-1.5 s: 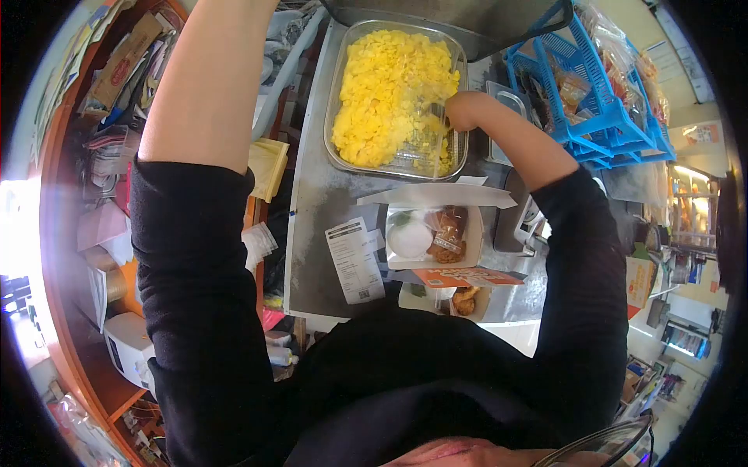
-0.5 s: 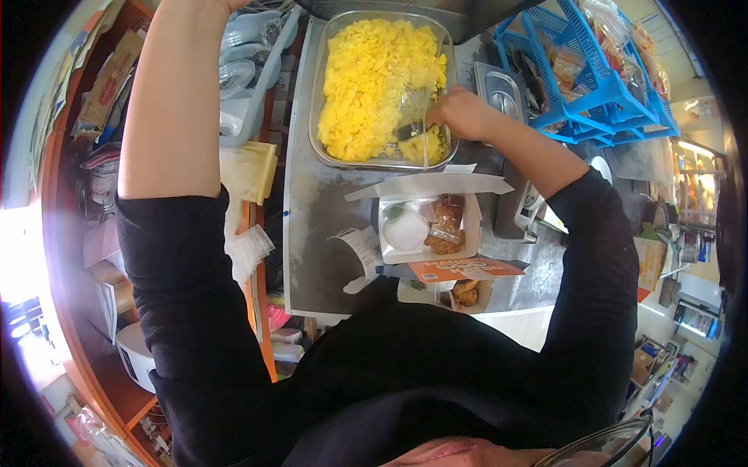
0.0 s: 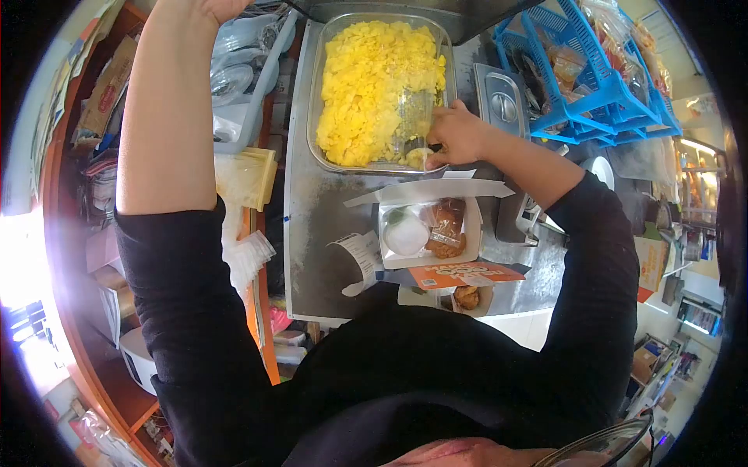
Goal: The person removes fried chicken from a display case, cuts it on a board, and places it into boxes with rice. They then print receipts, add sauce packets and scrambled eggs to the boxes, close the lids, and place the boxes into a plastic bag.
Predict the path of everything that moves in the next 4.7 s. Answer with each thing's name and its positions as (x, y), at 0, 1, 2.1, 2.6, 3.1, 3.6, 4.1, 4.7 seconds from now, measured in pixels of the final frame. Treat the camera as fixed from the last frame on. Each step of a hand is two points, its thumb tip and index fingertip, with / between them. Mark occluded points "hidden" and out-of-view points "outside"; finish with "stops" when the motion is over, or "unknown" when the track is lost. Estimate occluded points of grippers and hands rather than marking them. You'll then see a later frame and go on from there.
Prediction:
black measuring scoop: (421, 155) (480, 231) (434, 109) (428, 63) (437, 51) (417, 94) (433, 149) (447, 124)
black mesh food cover: (421, 7) hidden (411, 11) outside outside outside outside outside
right hand: (435, 166)/(446, 150) (485, 240)/(517, 238) (461, 118)/(462, 115) (449, 80)/(447, 76) (453, 75)/(452, 73) (438, 102)/(438, 101) (446, 164)/(450, 146) (445, 138)/(473, 126)

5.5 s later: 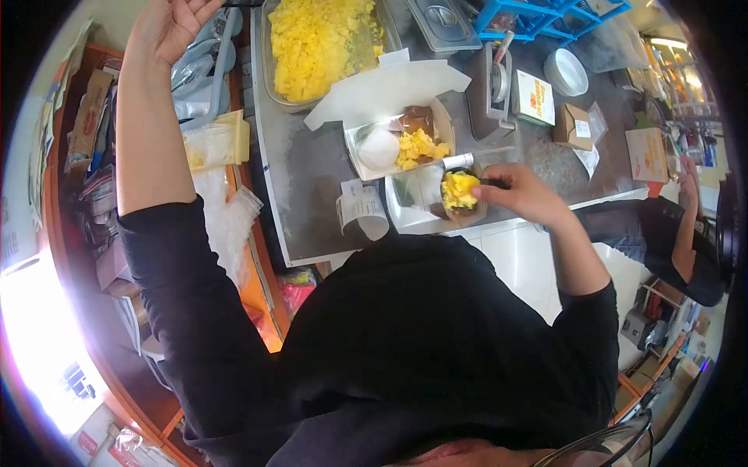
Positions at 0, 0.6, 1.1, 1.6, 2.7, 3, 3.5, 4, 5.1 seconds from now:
black measuring scoop: (463, 189) (426, 207) (411, 21) hidden hidden hidden hidden hidden hidden
black mesh food cover: hidden hidden hidden (290, 2) (323, 38) stops
orange Mang Katsu takeout box: (432, 196) (432, 196) (432, 196) (432, 196) (432, 196) (432, 196) (432, 196) (432, 198) (499, 186)
white paper receipts: (361, 210) (361, 210) (361, 210) (361, 210) (366, 212) (340, 213) (333, 188) (320, 155) (317, 142)
left hand: outside outside outside (207, 60)/(223, 64) (353, 225)/(342, 214) (306, 240)/(300, 224) (333, 216)/(307, 191) (315, 167)/(300, 138) (346, 140)/(307, 118)
right hand: (473, 192)/(487, 200) (456, 235)/(443, 214) (447, 38)/(437, 29) (400, 105)/(388, 92) (382, 229)/(365, 216) (345, 249)/(337, 229) (336, 216)/(348, 196) (405, 231)/(408, 214) (465, 262)/(487, 183)

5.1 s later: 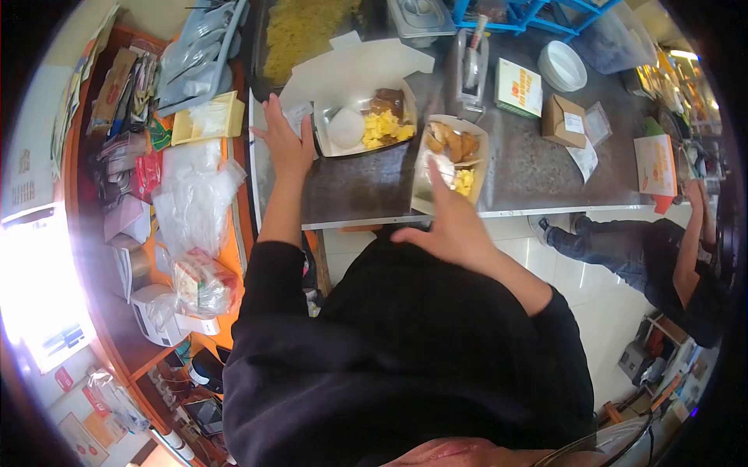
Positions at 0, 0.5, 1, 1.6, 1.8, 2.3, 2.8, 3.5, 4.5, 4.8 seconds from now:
orange Mang Katsu takeout box: (365, 119) (365, 119) (365, 119) (365, 119) (365, 119) (365, 119) (369, 119) (368, 165) stops
orange Mang Katsu takeout box: (451, 166) (480, 185) (479, 181) (479, 179) (489, 180) (482, 186) (515, 171) (508, 175) stops
left hand: (311, 118)/(276, 97) (420, 220)/(432, 178) (451, 192)/(432, 175) (446, 187)/(430, 173) (471, 171)/(467, 144) (467, 168)/(467, 154) (418, 155)/(415, 148) (355, 234)/(356, 222) (331, 178)/(319, 167) (345, 157)/(330, 134)
right hand: (400, 238)/(432, 159) (523, 240)/(501, 226) (509, 187)/(518, 175) (509, 177)/(515, 168) (506, 165)/(516, 138) (475, 173)/(475, 143) (502, 196)/(503, 151) (444, 141)/(428, 108) (399, 158)/(416, 150) (374, 148)/(379, 121)

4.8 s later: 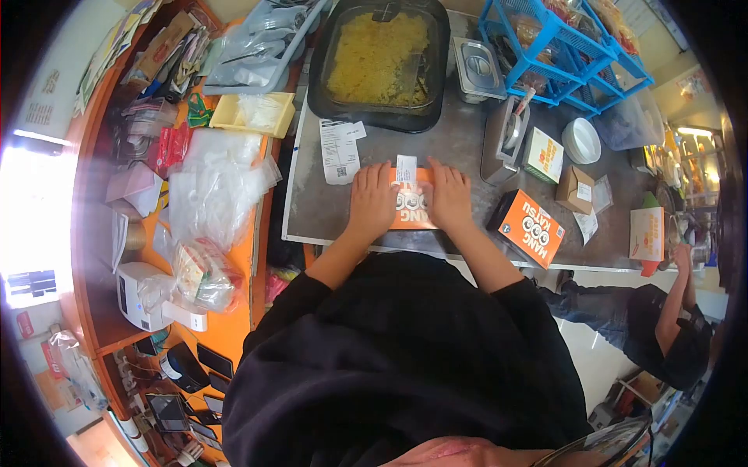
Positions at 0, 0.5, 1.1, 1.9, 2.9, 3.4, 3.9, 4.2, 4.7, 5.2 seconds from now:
orange Mang Katsu takeout box: (410, 198) (407, 204) (392, 206) stops
clear plastic bag: hidden hidden hidden (216, 220) (190, 198) (181, 209) (168, 223) (188, 264) (189, 189) (220, 224)
tied plastic bag with boxed food: (201, 277) (201, 277) (200, 276) (188, 303) stops
left hand: (396, 185)/(388, 161) (386, 182)/(383, 163) (177, 276)/(167, 309) (151, 315)/(138, 332) (171, 222)/(171, 180) (178, 268)/(183, 259) (151, 303)/(153, 300) (208, 243)/(205, 239) (176, 243)/(166, 243) (200, 223)/(204, 225)
right hand: (423, 184)/(432, 161) (402, 186)/(403, 164) (301, 186)/(297, 180) (218, 208)/(216, 207) (181, 103)/(193, 112) (215, 110)/(216, 113) (183, 113)/(183, 104) (188, 253)/(181, 238) (243, 121)/(234, 113) (246, 75)/(255, 72)

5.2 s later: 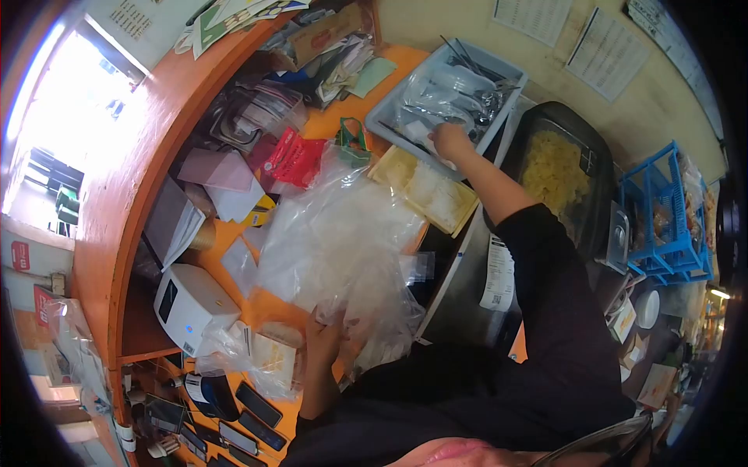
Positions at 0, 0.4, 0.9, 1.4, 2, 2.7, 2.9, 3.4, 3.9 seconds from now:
orange Mang Katsu takeout box: (518, 344) (518, 344) (518, 344) (518, 344) (549, 350) (564, 348) (559, 360) (565, 354) (578, 365)
clear plastic bag: (368, 315) (365, 308) (364, 318) (428, 290) (521, 321) (544, 347) (540, 348) (563, 360) (573, 368)
clear cutlery packet with napkin: (423, 131) (429, 135) (442, 134) (424, 276) hidden hidden hidden hidden hidden
left hand: (342, 304)/(340, 302) (331, 304)/(330, 299) (324, 306)/(325, 301) (401, 303)/(398, 283) (510, 328)/(510, 302) (516, 326)/(517, 322) (506, 329)/(498, 321) (540, 367)/(533, 363) (562, 355)/(564, 335)
right hand: (429, 138)/(436, 137) (440, 143)/(444, 139) (450, 133)/(459, 131) (465, 295)/(459, 289) (536, 373)/(552, 327) (543, 367)/(573, 325) (543, 374)/(555, 346) (549, 361)/(559, 337) (586, 387)/(614, 358)

